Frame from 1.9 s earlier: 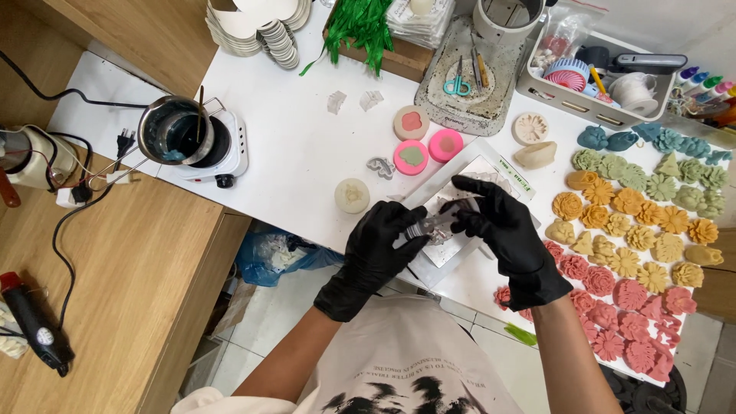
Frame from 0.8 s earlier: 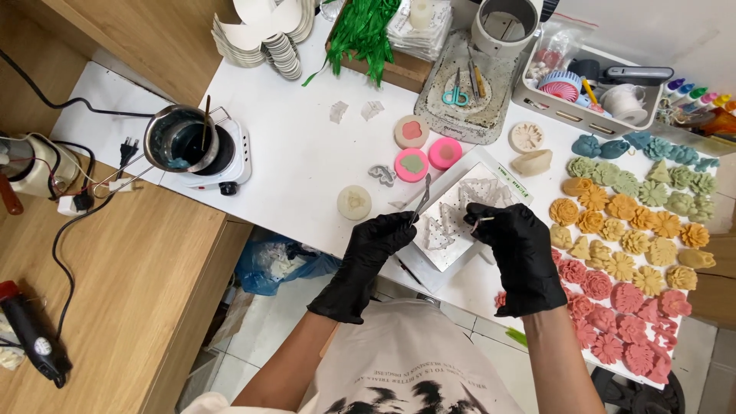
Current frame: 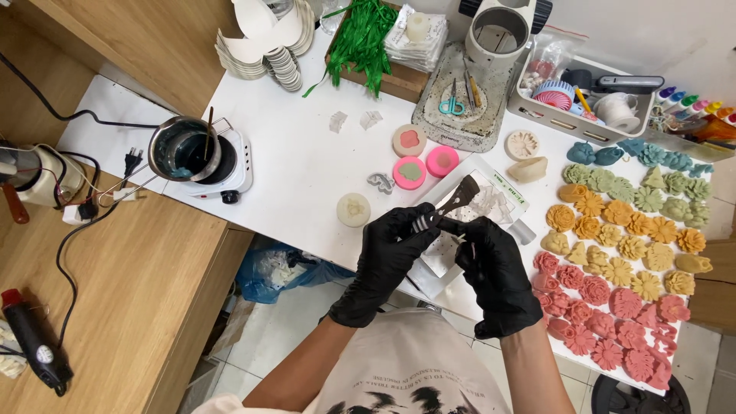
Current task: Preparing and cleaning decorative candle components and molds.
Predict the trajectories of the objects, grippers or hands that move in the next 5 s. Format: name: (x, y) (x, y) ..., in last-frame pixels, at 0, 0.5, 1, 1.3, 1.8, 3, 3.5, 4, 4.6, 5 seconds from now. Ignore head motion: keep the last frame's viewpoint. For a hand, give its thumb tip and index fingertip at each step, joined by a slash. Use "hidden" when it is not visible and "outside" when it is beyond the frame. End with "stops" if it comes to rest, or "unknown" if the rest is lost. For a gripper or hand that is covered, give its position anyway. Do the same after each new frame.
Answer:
bow-shaped metal wick holder: (445, 207) (450, 213) (448, 215) (449, 215) (457, 235) (444, 218) (462, 203) (484, 208) (476, 198) (474, 213)
left hand: (433, 232)/(431, 211) (432, 227)/(440, 220) (424, 226)/(441, 230) (433, 228)/(443, 211) (441, 245)/(445, 222) (423, 220)/(427, 214) (437, 207)/(448, 207) (461, 206)/(470, 202) (447, 197)/(459, 192) (457, 205)/(466, 199)
right hand: (477, 224)/(462, 233) (465, 226)/(452, 219) (450, 238)/(452, 226) (444, 239)/(450, 226) (457, 243)/(461, 215) (480, 229)/(464, 225) (465, 227)/(467, 210) (475, 228)/(480, 205) (480, 237)/(478, 213) (472, 229)/(468, 218)

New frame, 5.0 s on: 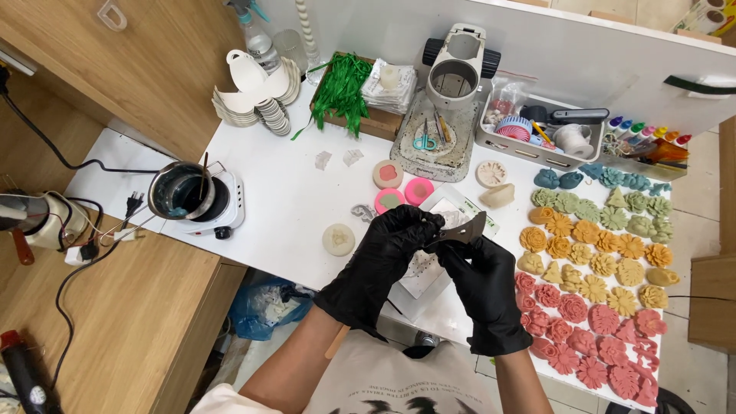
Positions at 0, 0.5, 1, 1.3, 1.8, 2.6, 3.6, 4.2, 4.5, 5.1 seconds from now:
bow-shaped metal wick holder: (446, 236) (444, 232) (444, 231) (433, 245) (421, 252) (419, 245) (417, 245) (412, 244) (418, 242) (400, 240)
clear plastic tree mold: (451, 217) (451, 217) (451, 217) (451, 217) (451, 217) (451, 217) (456, 217) (504, 221) (497, 213) (509, 208)
clear plastic tree mold: (420, 265) (420, 265) (420, 265) (420, 265) (420, 265) (420, 265) (420, 265) (420, 265) (420, 265) (415, 246)
left hand: (428, 228)/(437, 222) (425, 231)/(428, 224) (424, 234)/(425, 224) (422, 248)/(417, 239) (411, 260)/(408, 258) (406, 252)/(400, 248) (406, 252)/(399, 251) (402, 248)/(394, 250) (407, 247)/(399, 246) (388, 252)/(385, 247)
right hand: (447, 251)/(442, 241) (471, 246)/(467, 231) (471, 245)/(461, 224) (457, 237)/(447, 233) (434, 242)/(432, 242) (448, 237)/(450, 224) (447, 259)/(455, 219) (510, 222)/(509, 214) (499, 224)/(495, 215) (424, 261)/(416, 237)

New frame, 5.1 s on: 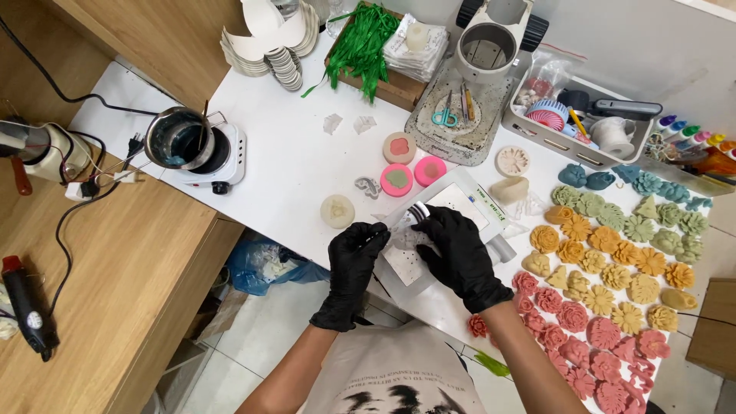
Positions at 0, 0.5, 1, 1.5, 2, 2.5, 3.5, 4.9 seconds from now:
bow-shaped metal wick holder: (400, 225) (402, 215) (407, 227) (428, 238) (430, 229) (428, 226) (420, 230) (422, 232)
clear plastic tree mold: (408, 238) (417, 237) (441, 217) (405, 215) stops
left hand: (385, 236)/(383, 231) (390, 225)/(390, 220) (390, 231)/(391, 224) (412, 237)/(410, 229) (417, 235)/(417, 226) (412, 230)/(415, 224) (409, 250)/(410, 211) (412, 249)/(412, 211)
right hand: (421, 251)/(416, 224) (411, 254)/(429, 232) (408, 256)/(418, 237) (447, 241)/(447, 231) (457, 222)/(457, 221) (452, 216)/(455, 210) (450, 222)/(443, 207) (452, 229)/(445, 218)

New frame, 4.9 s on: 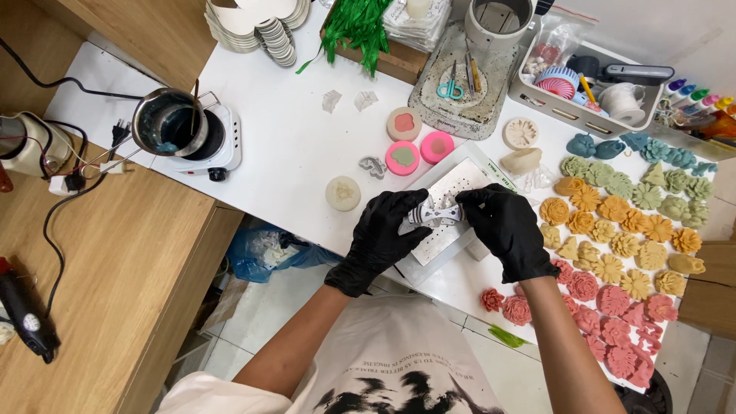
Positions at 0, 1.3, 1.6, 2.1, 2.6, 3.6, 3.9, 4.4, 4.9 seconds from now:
short white candle wick: hidden hidden (479, 205) (473, 208) (477, 209) hidden hidden (478, 218) (466, 215)
left hand: (426, 232)/(425, 192) (466, 212)/(469, 209) (470, 213)/(474, 215) (465, 220)/(468, 208) (471, 220)/(474, 210) (422, 239)/(431, 214) (424, 228)/(429, 218) (419, 226)/(426, 213) (416, 211)/(418, 203)
right hand: (466, 209)/(457, 198) (488, 215)/(481, 199) (494, 219)/(484, 202) (482, 222)/(480, 207) (492, 228)/(485, 213) (490, 233)/(496, 234) (492, 231)/(497, 231) (484, 228)/(486, 219) (472, 225)/(475, 213)

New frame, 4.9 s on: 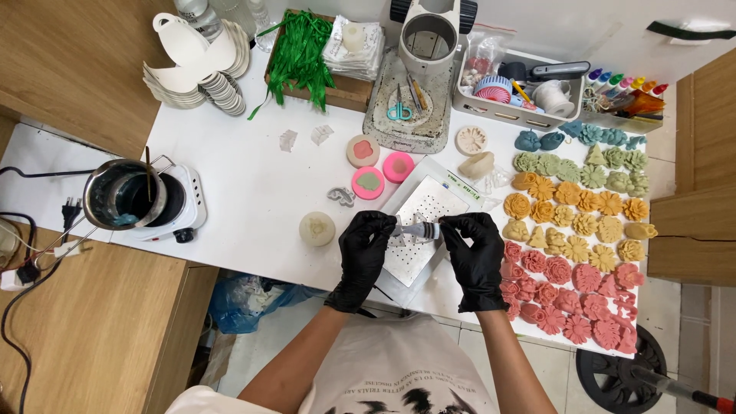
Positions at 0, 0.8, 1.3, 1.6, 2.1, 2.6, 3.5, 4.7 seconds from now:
left hand: (391, 227)/(392, 219) (400, 224)/(396, 218) (405, 227)/(405, 219) (404, 225)/(404, 216) (400, 223)/(400, 213) (402, 224)/(405, 214) (403, 217)/(400, 212) (401, 233)/(398, 223)
right hand: (446, 230)/(446, 219) (441, 226)/(442, 224) (447, 227)/(442, 223) (452, 226)/(441, 226) (463, 226)/(445, 220) (444, 234)/(433, 225) (435, 235)/(430, 223) (427, 229)/(424, 220)

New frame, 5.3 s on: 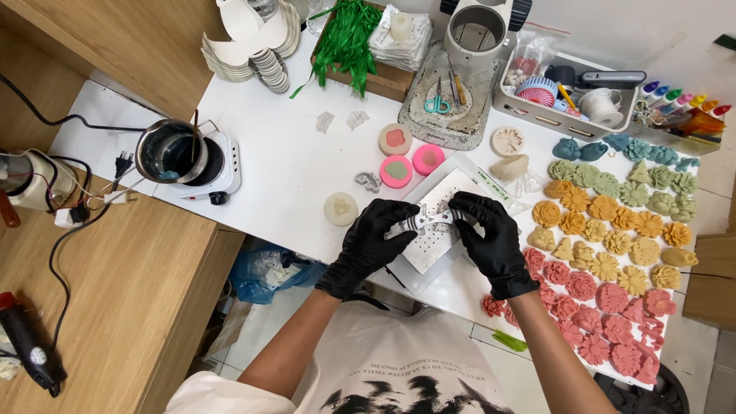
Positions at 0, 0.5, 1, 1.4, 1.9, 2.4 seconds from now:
left hand: (414, 235)/(417, 210) (410, 229)/(414, 206) (410, 242)/(408, 201) (418, 242)/(406, 192) (423, 245)/(408, 193) (418, 241)/(414, 198)

